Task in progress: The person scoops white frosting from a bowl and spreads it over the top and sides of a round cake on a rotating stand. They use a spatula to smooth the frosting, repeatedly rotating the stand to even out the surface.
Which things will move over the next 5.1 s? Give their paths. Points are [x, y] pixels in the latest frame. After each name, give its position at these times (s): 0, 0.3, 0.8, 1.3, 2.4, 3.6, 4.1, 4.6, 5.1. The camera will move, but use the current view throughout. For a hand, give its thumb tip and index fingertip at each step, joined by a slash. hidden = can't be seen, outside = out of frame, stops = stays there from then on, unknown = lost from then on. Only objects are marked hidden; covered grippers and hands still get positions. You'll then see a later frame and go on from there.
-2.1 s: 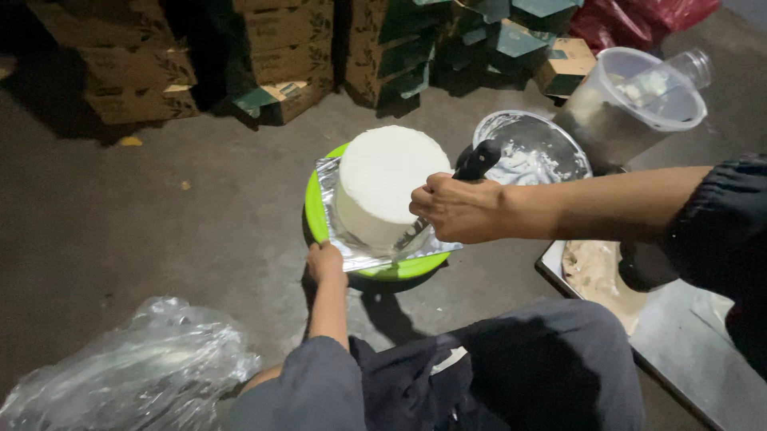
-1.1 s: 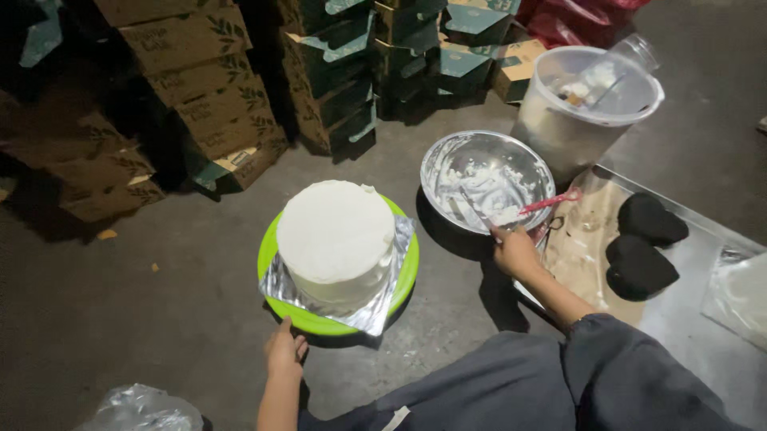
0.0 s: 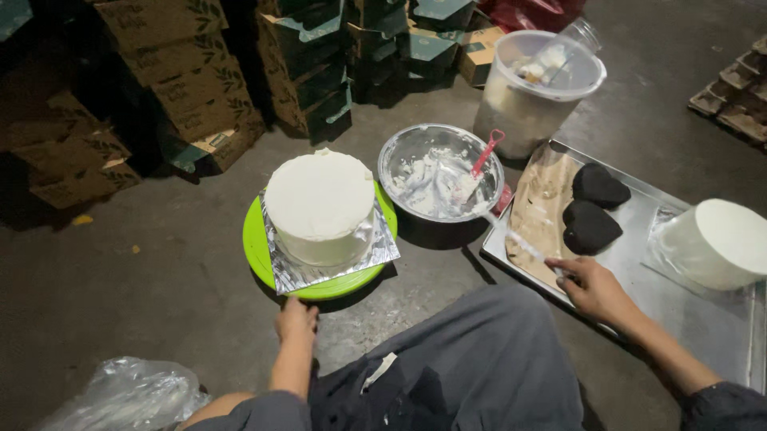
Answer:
black-handled metal icing spatula: [545, 261] [536, 246] [497, 176] [398, 181] [370, 183] [366, 221] [365, 165] [360, 184] [361, 177]
left hand: [297, 286]/[308, 295] [421, 233]/[421, 239] [477, 201]/[467, 208] [270, 267]/[258, 265] [293, 281]/[276, 280] [269, 262]/[262, 270] [306, 275]/[305, 284] [303, 279]/[294, 281] [270, 264]/[268, 265]
right hand: [563, 281]/[550, 261] [536, 242]/[529, 232] [504, 196]/[497, 178] [408, 198]/[404, 180] [385, 203]/[379, 190] [403, 239]/[377, 219] [381, 177]/[375, 162] [380, 196]/[369, 181] [393, 199]/[381, 185]

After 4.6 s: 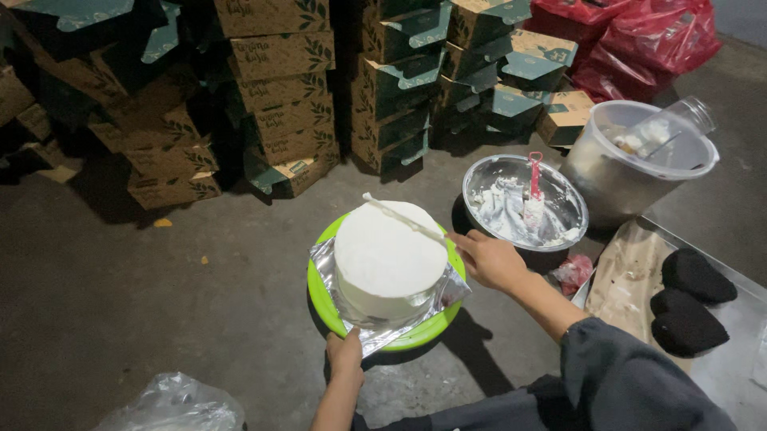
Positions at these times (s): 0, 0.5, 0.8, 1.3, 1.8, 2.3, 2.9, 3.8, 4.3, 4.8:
black-handled metal icing spatula: [437, 237] [441, 231] [438, 217] [432, 240] [442, 213] [418, 213] [423, 266] [550, 261] [594, 308] [565, 275]
white frosted round cake on foil board: [388, 260] [385, 260] [383, 259] [383, 259] [382, 256] [384, 252] [385, 251] [373, 252] stops
left hand: [357, 324]/[346, 324] [328, 303]/[324, 303] [357, 314]/[352, 320] [357, 317]/[347, 325] [330, 300]/[317, 308] [356, 317]/[332, 320] [339, 305]/[319, 303] [348, 314]/[339, 314] [357, 319]/[354, 320] [358, 321]/[357, 320]
right hand: [457, 254]/[448, 235] [473, 260]/[461, 242] [452, 231]/[445, 214] [456, 260]/[443, 239] [464, 234]/[452, 215] [439, 225]/[426, 208] [463, 278]/[440, 262] [555, 287]/[549, 262] [612, 350]/[605, 324] [561, 274]/[555, 257]

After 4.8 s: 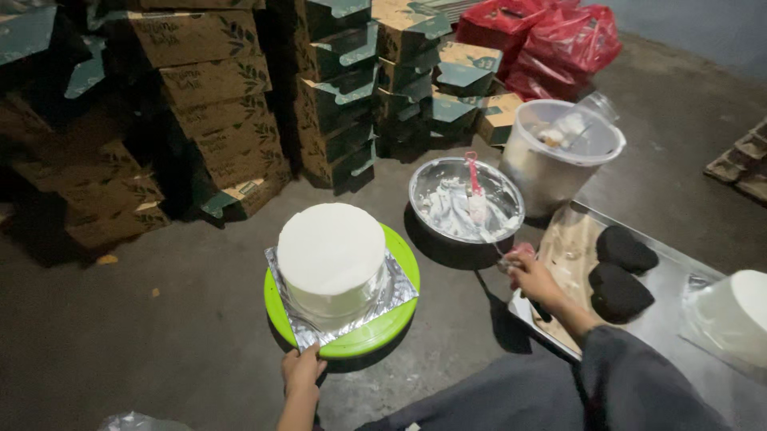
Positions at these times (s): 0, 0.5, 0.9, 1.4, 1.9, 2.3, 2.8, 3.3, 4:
black-handled metal icing spatula: [507, 263] [480, 255] [511, 281] [503, 276] [494, 233] [281, 218] [264, 208] [270, 241] [307, 265]
left hand: [320, 333]/[320, 333] [320, 332]/[319, 333] [322, 335]/[324, 334] [323, 337]/[321, 332] [320, 330]/[318, 335] [305, 332]/[308, 338] [315, 338]/[319, 342] [318, 342]/[323, 336] [302, 340]/[309, 342]
right hand: [503, 262]/[497, 248] [479, 268]/[475, 252] [522, 304]/[510, 283] [514, 280]/[497, 271] [498, 256]/[487, 247] [293, 209]/[289, 208] [264, 239]/[266, 227] [286, 259]/[286, 245] [317, 284]/[317, 266]

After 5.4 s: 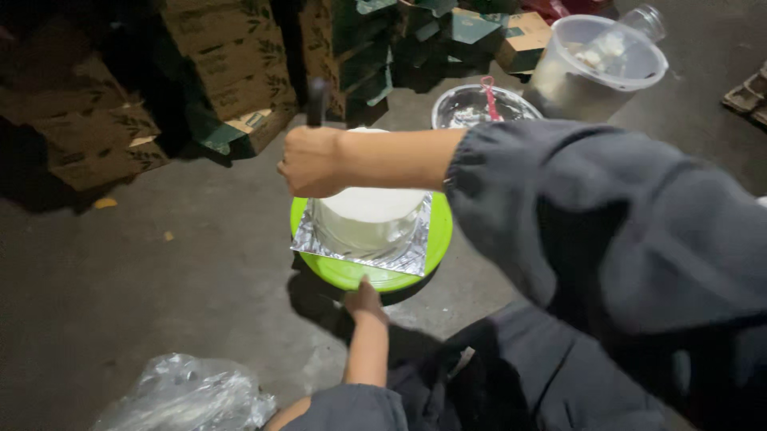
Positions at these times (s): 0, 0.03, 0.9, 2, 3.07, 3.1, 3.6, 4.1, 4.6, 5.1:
black-handled metal icing spatula: [314, 150] [306, 150] [384, 194] [321, 171] [458, 179] [460, 173] [318, 161] [341, 179] [385, 204] [424, 164]
left hand: [362, 266]/[359, 266] [367, 267]/[364, 267] [326, 260]/[315, 262] [369, 271]/[364, 271] [300, 241]/[279, 256] [297, 241]/[281, 257] [390, 273]/[383, 283] [375, 274]/[364, 275] [330, 268]/[305, 266] [305, 254]/[298, 269]
right hand: [313, 189]/[322, 178] [310, 189]/[319, 178] [400, 207]/[406, 195] [328, 199]/[335, 188] [471, 194]/[475, 184] [475, 192]/[480, 182] [320, 194]/[327, 184] [355, 209]/[359, 195] [403, 221]/[406, 209] [436, 197]/[436, 188]

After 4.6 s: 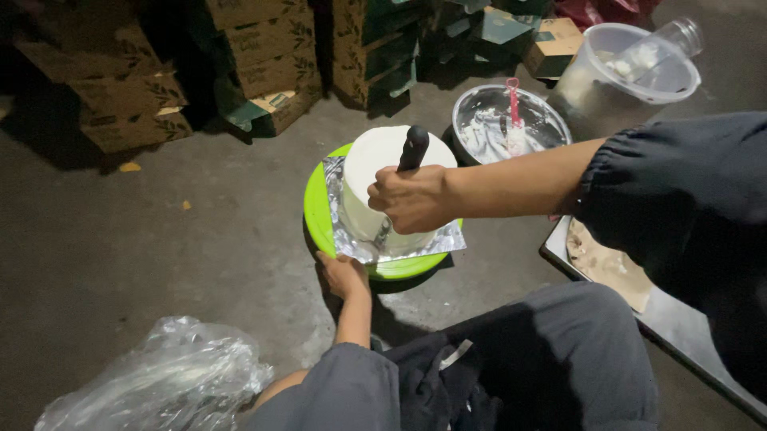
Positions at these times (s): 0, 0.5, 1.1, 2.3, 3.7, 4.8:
black-handled metal icing spatula: [399, 192] [442, 156] [343, 123] [388, 190] [316, 151] [387, 199]
left hand: [338, 253]/[314, 248] [315, 237]/[306, 252] [370, 259]/[358, 263] [356, 254]/[342, 254] [358, 262]/[344, 273] [336, 250]/[319, 255]
right hand: [415, 211]/[419, 199] [451, 189]/[452, 180] [329, 160]/[339, 147] [403, 216]/[404, 204] [315, 179]/[319, 171] [405, 222]/[407, 208]

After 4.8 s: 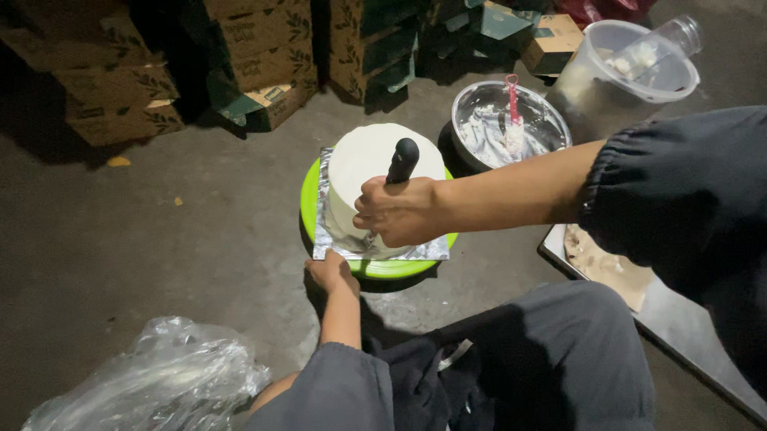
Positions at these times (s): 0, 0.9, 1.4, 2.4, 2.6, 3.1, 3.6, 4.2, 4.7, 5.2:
black-handled metal icing spatula: [387, 198] [489, 145] [314, 129] [323, 166] [347, 183] [420, 183] [400, 152] [314, 141] [366, 168] [446, 176]
left hand: [332, 248]/[316, 253] [302, 236]/[305, 239] [382, 260]/[371, 261] [362, 258]/[348, 260] [352, 255]/[338, 253] [327, 241]/[302, 233] [326, 251]/[329, 269] [373, 259]/[366, 265] [346, 253]/[332, 259] [313, 225]/[300, 235]
right hand: [405, 221]/[407, 207] [495, 182]/[502, 164] [312, 156]/[315, 141] [332, 198]/[338, 185] [360, 208]/[362, 190] [447, 198]/[450, 189] [416, 157]/[403, 156] [317, 159]/[319, 145] [381, 194]/[384, 181] [462, 198]/[463, 186]

